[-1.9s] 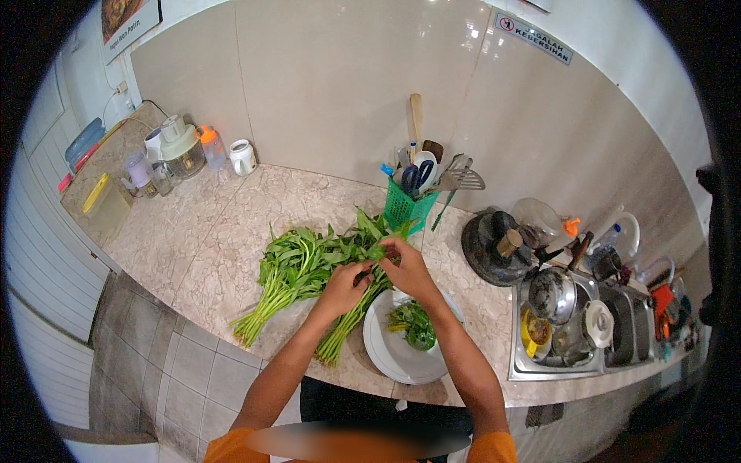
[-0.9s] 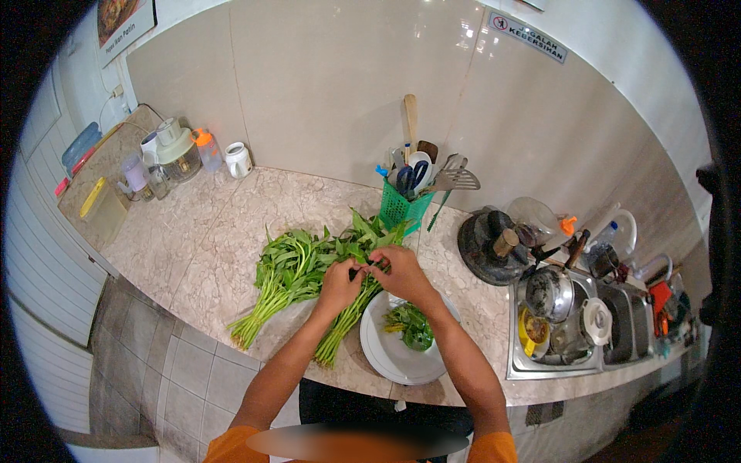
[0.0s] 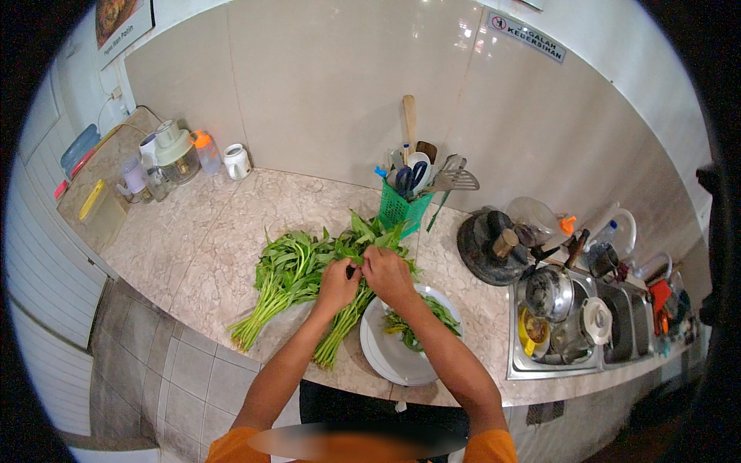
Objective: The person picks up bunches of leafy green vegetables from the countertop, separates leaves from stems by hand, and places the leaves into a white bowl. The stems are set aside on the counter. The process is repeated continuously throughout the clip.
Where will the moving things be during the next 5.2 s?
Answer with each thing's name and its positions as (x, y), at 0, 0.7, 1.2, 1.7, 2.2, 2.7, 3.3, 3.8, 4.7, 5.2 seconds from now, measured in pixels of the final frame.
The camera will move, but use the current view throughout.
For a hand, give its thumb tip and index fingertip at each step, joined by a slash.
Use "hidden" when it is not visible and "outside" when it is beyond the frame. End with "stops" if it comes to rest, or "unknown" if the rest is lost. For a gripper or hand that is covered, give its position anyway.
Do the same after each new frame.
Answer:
broad green leaf: hidden hidden hidden hidden hidden hidden hidden hidden (374, 251) (421, 291)
left hand: (360, 271)/(354, 268) (359, 276)/(358, 269) (359, 284)/(358, 274) (364, 278)/(366, 268) (371, 274)/(368, 269) (360, 272)/(358, 267) stops
right hand: (366, 263)/(372, 259) (403, 266)/(407, 259) (449, 320)/(449, 315) (452, 324)/(451, 316) (432, 302)/(429, 293) (365, 278)/(366, 271) (364, 275)/(371, 273) (364, 276)/(371, 271) (372, 266)/(375, 260) (425, 317)/(420, 308)

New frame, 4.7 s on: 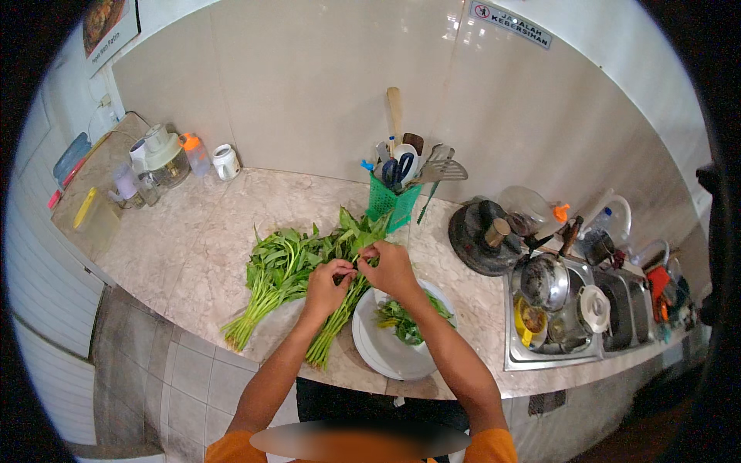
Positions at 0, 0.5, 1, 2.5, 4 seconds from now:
bunch of leafy greens: (354, 269) (358, 271) (360, 271) (349, 274) (337, 261)
broad green leaf: (364, 245) (412, 284) (422, 304) hidden hidden
left hand: (352, 276)/(349, 267) (351, 277)/(351, 265) (357, 282)/(355, 269) (342, 317)/(329, 303) (321, 293)/(323, 274)
right hand: (363, 261)/(365, 254) (417, 310)/(413, 301) (441, 330)/(436, 323) (385, 274)/(384, 264) (360, 276)/(358, 261)

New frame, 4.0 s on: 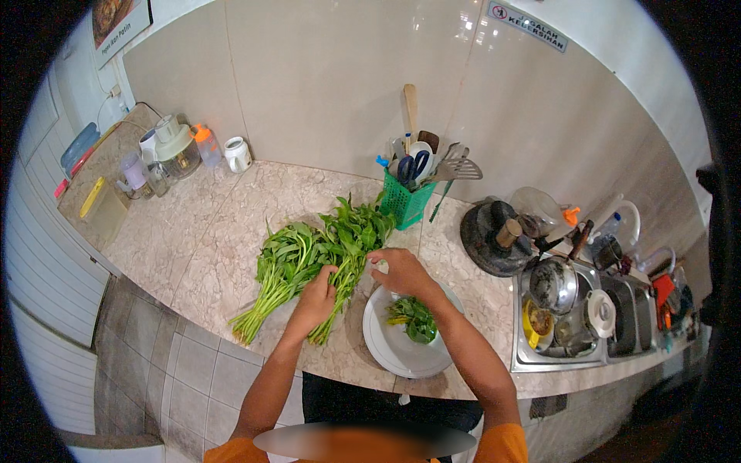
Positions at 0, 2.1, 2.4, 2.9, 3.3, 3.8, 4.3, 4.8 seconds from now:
left hand: (331, 288)/(333, 269) (342, 267)/(343, 260) (357, 285)/(358, 277) (357, 283)/(355, 280) (354, 280)/(353, 279) (357, 275)/(357, 274) (347, 273)/(348, 273) (361, 291)/(359, 283)
right hand: (371, 273)/(369, 258) (371, 279)/(367, 253) (370, 281)/(363, 251) (364, 271)/(366, 243) (368, 273)/(368, 249) (366, 274)/(364, 249) (368, 270)/(371, 244) (369, 272)/(372, 242)

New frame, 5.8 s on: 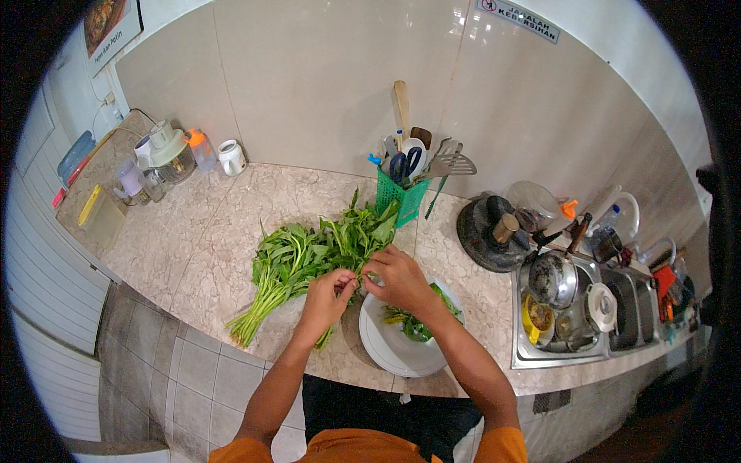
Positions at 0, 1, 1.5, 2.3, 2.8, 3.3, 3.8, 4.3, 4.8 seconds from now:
small green leaf: hidden (382, 254) (425, 280) (421, 308) hidden hidden hidden hidden hidden
long green leaf: hidden hidden hidden hidden hidden hidden hidden (388, 259) (420, 289)
right hand: (369, 280)/(369, 275) (373, 252)/(378, 249) (412, 290)/(408, 270) (410, 332)/(407, 302) (366, 289)/(361, 278) (368, 284)/(370, 280) (362, 281)/(366, 277) (390, 255)/(391, 253) (406, 291)/(406, 285)

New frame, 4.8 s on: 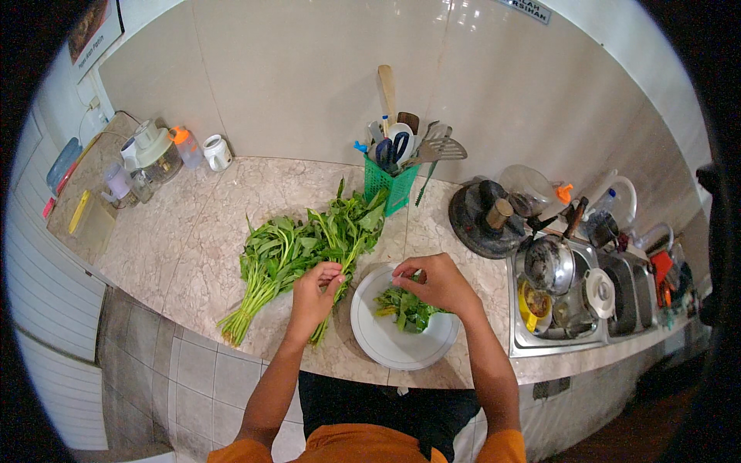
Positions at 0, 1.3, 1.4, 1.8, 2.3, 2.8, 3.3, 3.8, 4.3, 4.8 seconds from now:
long green leaf: (412, 279) (388, 337) stops
left hand: (341, 278)/(338, 268) (318, 272)/(317, 267) (318, 277)/(317, 273) (333, 281)/(328, 273) (344, 280)/(334, 267) (342, 269)/(334, 262) (340, 270)/(335, 258) (338, 268)/(331, 256) (339, 269)/(338, 259) (343, 267)/(342, 260)
right hand: (397, 282)/(397, 275) (387, 295)/(381, 287) (384, 295)/(378, 287) (374, 284)/(370, 276) (373, 272)/(370, 251) (357, 266)/(346, 249) (358, 250)/(352, 230) (355, 257)/(355, 247) (350, 265)/(347, 253) (354, 265)/(355, 260)

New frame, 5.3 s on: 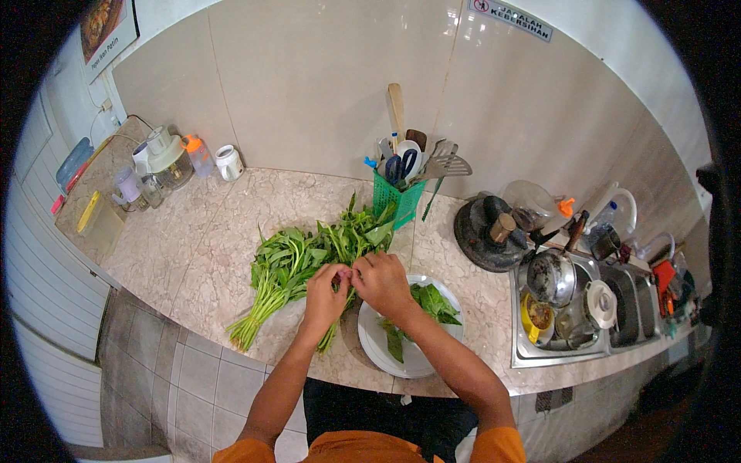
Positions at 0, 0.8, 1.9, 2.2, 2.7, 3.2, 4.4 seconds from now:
narrow green leaf: hidden (398, 276) (423, 316) hidden hidden hidden hidden
right hand: (357, 273)/(362, 270) (390, 253)/(390, 249) (418, 321)/(415, 312) (414, 310)/(410, 304) (389, 281)/(382, 270) (373, 260)/(366, 239) (375, 278)/(372, 261)

